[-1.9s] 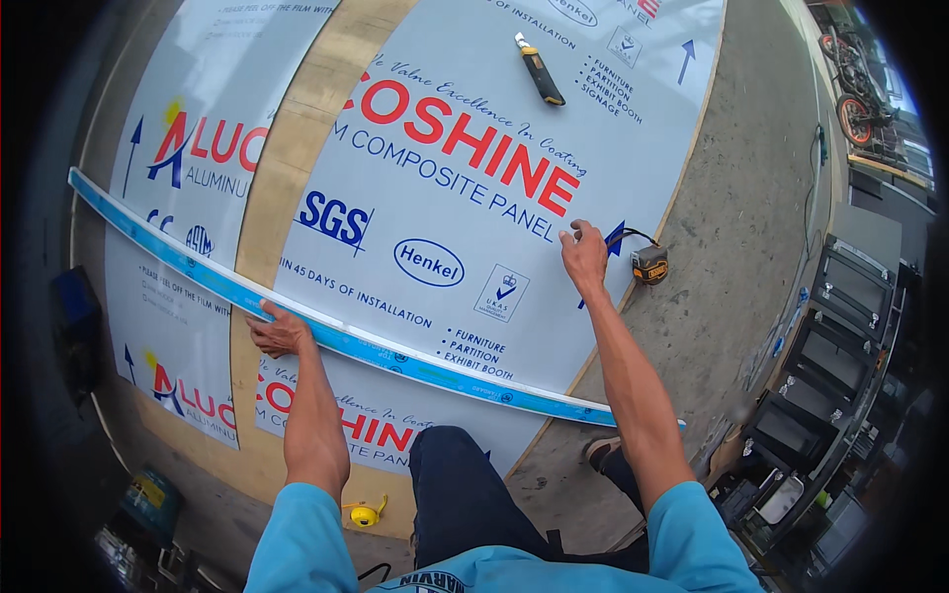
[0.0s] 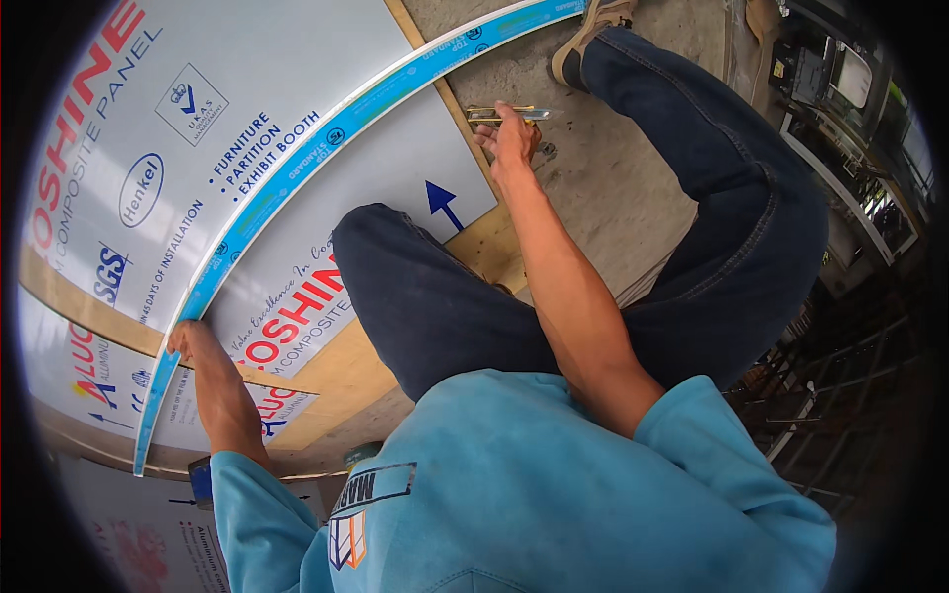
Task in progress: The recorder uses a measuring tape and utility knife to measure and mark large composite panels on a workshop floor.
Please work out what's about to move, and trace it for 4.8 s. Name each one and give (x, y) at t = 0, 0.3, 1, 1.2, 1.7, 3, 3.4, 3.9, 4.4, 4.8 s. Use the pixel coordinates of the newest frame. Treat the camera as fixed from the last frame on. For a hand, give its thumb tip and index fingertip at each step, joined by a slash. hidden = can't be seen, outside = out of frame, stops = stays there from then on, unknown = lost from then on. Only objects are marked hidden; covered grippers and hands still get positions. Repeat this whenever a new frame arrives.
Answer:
long blue and white straightedge: (274, 190) (287, 187) (301, 182) (297, 187) (231, 254) (195, 295) (194, 296) (193, 303) (216, 276) (230, 266)
black and yellow utility knife: (507, 114) (543, 120) (523, 91) (518, 93) (304, 103) (183, 302) (182, 305) (178, 316) (194, 287) (228, 238)
left hand: (176, 324)/(177, 334) (182, 316)/(182, 327) (184, 317)/(185, 330) (182, 317)/(186, 332) (188, 330)/(206, 321) (191, 318)/(208, 312) (191, 321)/(206, 311) (192, 321)/(207, 313) (189, 326)/(205, 319) (190, 329)/(206, 323)
right hand: (499, 104)/(501, 106) (549, 103)/(543, 113) (539, 87)/(512, 84) (544, 91)/(524, 97) (293, 100)/(297, 83) (196, 292)/(179, 283) (195, 301)/(181, 289) (196, 315)/(177, 299) (215, 283)/(194, 267) (256, 228)/(232, 214)

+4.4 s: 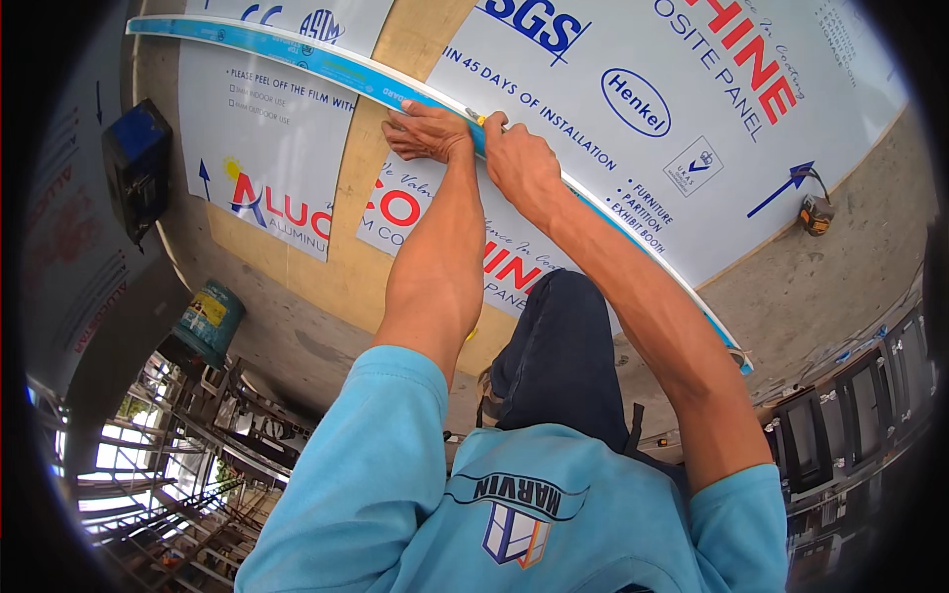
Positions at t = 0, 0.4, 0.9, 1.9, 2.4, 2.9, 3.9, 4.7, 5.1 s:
long blue and white straightedge: (473, 133) (478, 144) (490, 161) (501, 171) (483, 144) (443, 106) (495, 156) (504, 176) (492, 174)
black and yellow utility knife: (486, 123) (559, 177) (649, 255) (706, 311) (592, 169) (458, 97) (634, 239) (695, 301) (693, 296)
left hand: (404, 100)/(396, 110) (394, 98)/(387, 111) (373, 96)/(375, 109) (349, 90)/(350, 102) (400, 99)/(394, 111) (409, 101)/(402, 113) (387, 97)/(385, 111) (358, 97)/(358, 109) (336, 95)/(339, 104)
right hand: (500, 157)/(509, 122) (574, 209)/(580, 178) (658, 280)/(662, 253) (712, 330)/(715, 309) (609, 197)/(609, 166) (473, 119)/(471, 91) (646, 267)/(650, 240) (700, 321)/(702, 297) (701, 316)/(700, 295)

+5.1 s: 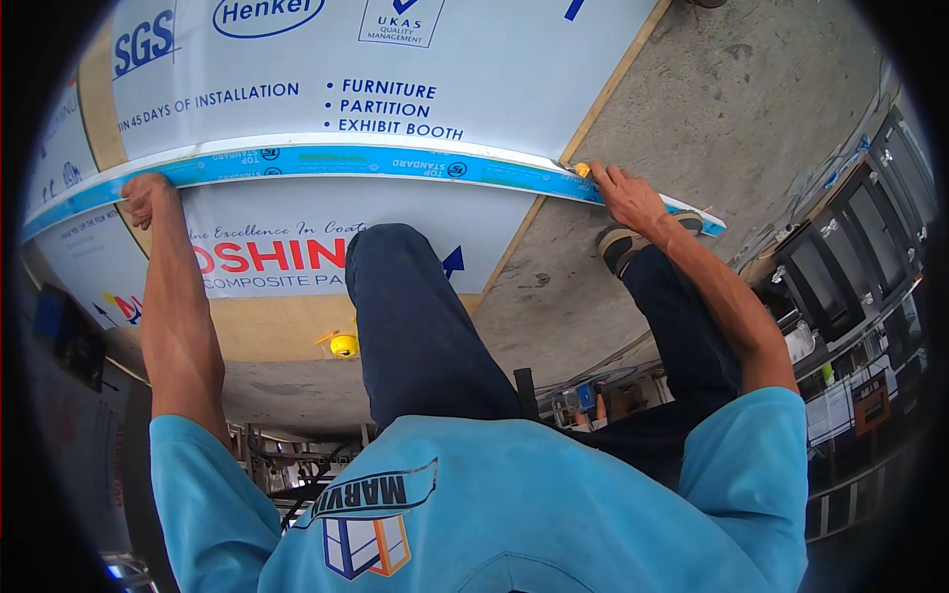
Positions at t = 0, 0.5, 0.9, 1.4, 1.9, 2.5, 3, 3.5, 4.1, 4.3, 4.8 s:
long blue and white straightedge: (304, 157) (307, 158) (308, 157) (329, 138) (293, 142) (278, 292) (297, 223) outside (328, 76) stops
black and yellow utility knife: (586, 172) (587, 175) (589, 175) (643, 263) (777, 284) hidden hidden hidden hidden hidden hidden
large printed composite panel: (348, 37) (348, 37) (348, 37) (348, 37) (348, 37) (348, 37) outside outside outside outside outside
narrow printed composite panel piece: (297, 242) (297, 242) (297, 242) (297, 242) (297, 242) (300, 219) (316, 212) (318, 231) (345, 252) (357, 255) (349, 254)
left hand: (127, 196)/(137, 198) (130, 193)/(136, 192) (130, 191)/(137, 192) (134, 187)/(146, 190) (144, 173)/(160, 178) (292, 239)/(268, 255) (405, 265)/(391, 271) (412, 272)/(414, 264) (399, 289)/(411, 273) (399, 298)/(410, 281) (397, 286)/(403, 263)
right hand: (608, 193)/(595, 166) (608, 194)/(595, 166) (609, 193)/(596, 165) (647, 274)/(650, 238) (761, 301)/(772, 294) (660, 165)/(674, 145) (649, 122)/(658, 95) (673, 42)/(687, 14) (595, 92)/(565, 102) (594, 96)/(561, 94) (580, 104)/(563, 103)

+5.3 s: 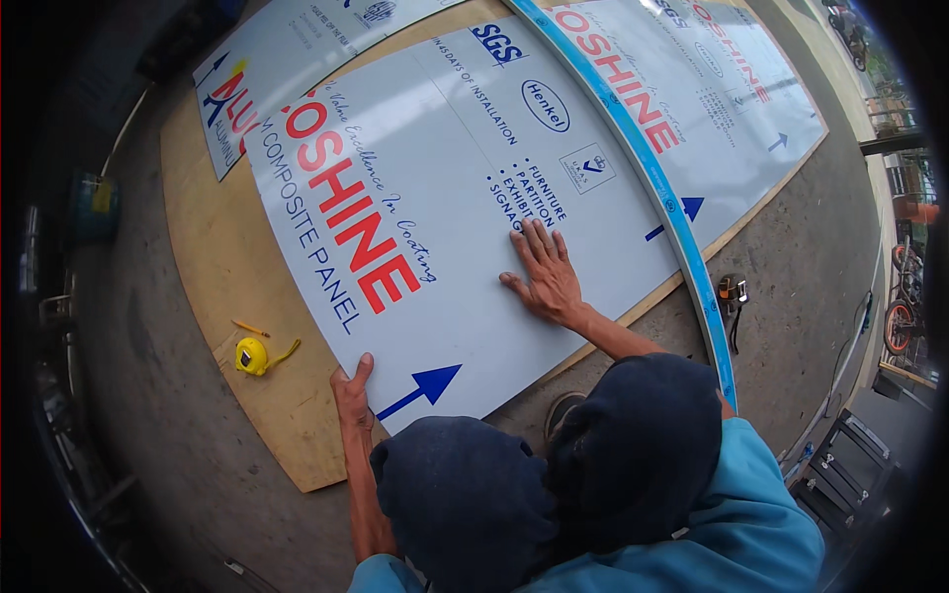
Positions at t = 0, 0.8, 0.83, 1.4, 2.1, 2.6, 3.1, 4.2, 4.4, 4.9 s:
long blue and white straightedge: (620, 122) (620, 122) (620, 122) (620, 122) (638, 128) (662, 130) (738, 156) (748, 139) (735, 97) (735, 97)
large printed composite panel: (638, 111) (649, 113) (646, 110) (635, 112) (635, 112) (657, 115) (641, 120) (600, 158) (594, 151) (584, 141)
narrow printed composite panel piece: (389, 230) (342, 268) (331, 271) (325, 284) (324, 299) stops
left hand: (367, 352)/(364, 341) (313, 397)/(306, 386) (314, 405)/(299, 396) (347, 366)/(290, 358) (330, 363)/(290, 356) (558, 312)/(531, 305) (551, 292)/(544, 296) (446, 338)/(453, 345) (412, 321)/(422, 327) (455, 359)/(461, 369)
right hand: (507, 274)/(522, 230) (508, 261)/(528, 226) (502, 261)/(521, 226) (575, 273)/(586, 253) (696, 337)/(718, 326) (693, 329)/(699, 319) (733, 354)/(743, 331) (772, 279)/(783, 268) (724, 239)/(720, 237) (725, 217)/(721, 217)

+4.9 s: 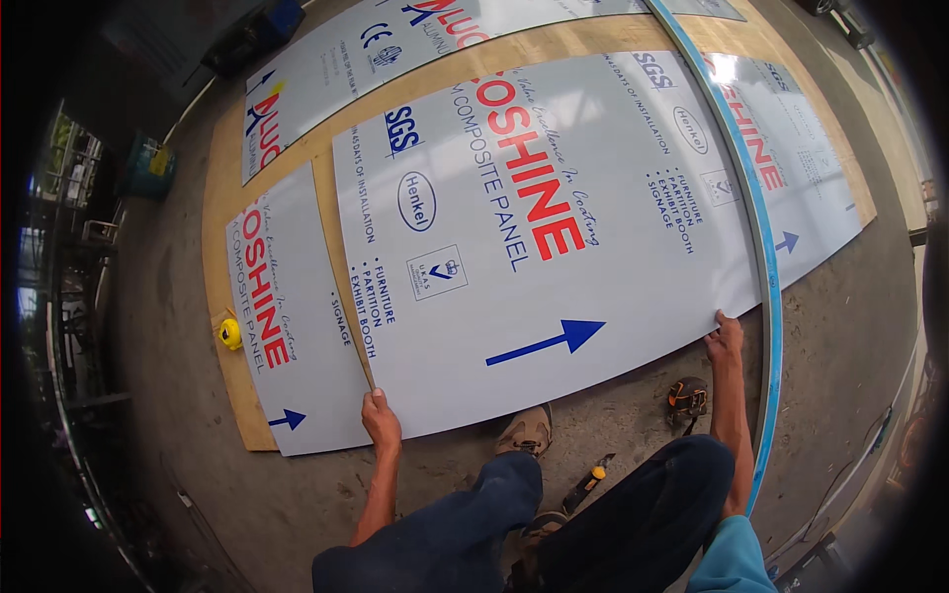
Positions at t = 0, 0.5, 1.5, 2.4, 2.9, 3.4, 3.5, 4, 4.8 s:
black and orange tape measure: (687, 399) (687, 399) (687, 399) (690, 400) (680, 338) (453, 312) (405, 312) (394, 304) (504, 338)
large printed composite panel: (571, 200) (545, 156) (567, 166) (552, 142) (547, 192) stops
left hand: (375, 386)/(384, 397) (358, 332)/(365, 342) (368, 308)/(369, 315) (386, 360)/(380, 381) (416, 325)/(409, 326) (433, 297)/(459, 296) (413, 300)/(402, 294) (405, 305)/(369, 286) (477, 343)/(522, 343)
right hand: (722, 306)/(720, 305) (688, 249)/(700, 246) (696, 243)/(711, 246) (676, 405)/(714, 383) (680, 345)/(699, 336) (677, 343)/(681, 335) (696, 407)/(700, 409) (580, 447)/(596, 446) (538, 380)/(503, 325)

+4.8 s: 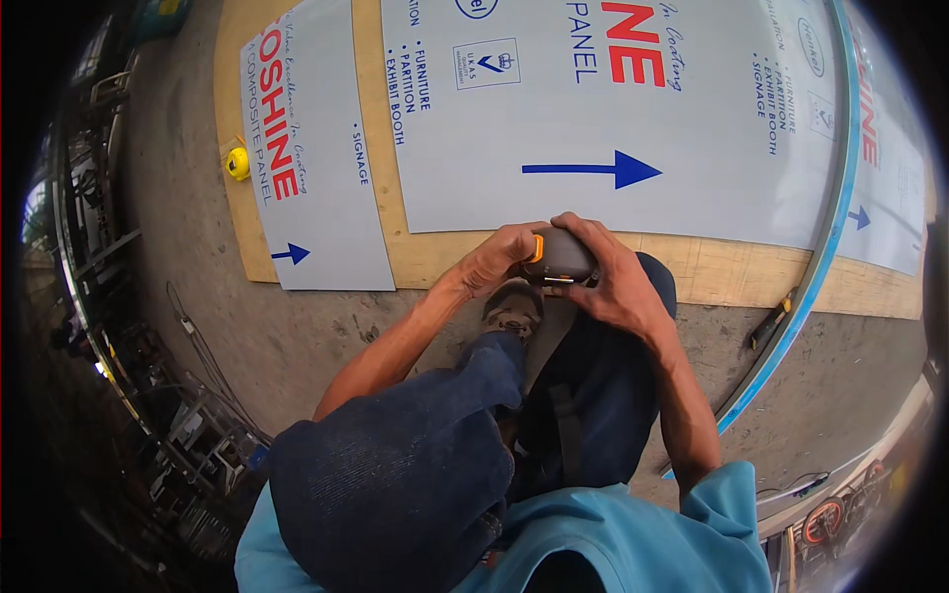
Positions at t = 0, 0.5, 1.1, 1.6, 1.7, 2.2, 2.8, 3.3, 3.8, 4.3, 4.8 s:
black and yellow utility knife: (770, 325) (770, 325) (770, 325) (770, 325) (770, 325) (770, 325) (770, 325) (770, 325) (778, 324) (754, 343) (668, 265)
black and orange tape measure: (560, 256) (530, 252) (603, 215) (768, 253) (770, 253) (812, 257) (802, 252) (804, 255) (800, 257) (795, 253) (794, 252)
left hand: (526, 242)/(569, 239) (521, 246)/(527, 241) (455, 237)/(454, 235) (394, 222)/(394, 216) (408, 219)/(407, 213) (416, 214)/(407, 204) (505, 238)/(506, 217) (556, 239)/(566, 221) (577, 235)/(595, 216) (575, 234)/(591, 216) (592, 224)/(609, 208)
right hand: (575, 294)/(560, 224) (518, 265)/(543, 228) (588, 219)/(606, 197) (767, 244)/(783, 236) (768, 245)/(785, 237) (803, 250)/(821, 241) (797, 247)/(817, 230) (794, 252)/(819, 235) (759, 326)/(789, 332) (755, 338)/(763, 330) (658, 288)/(676, 271)

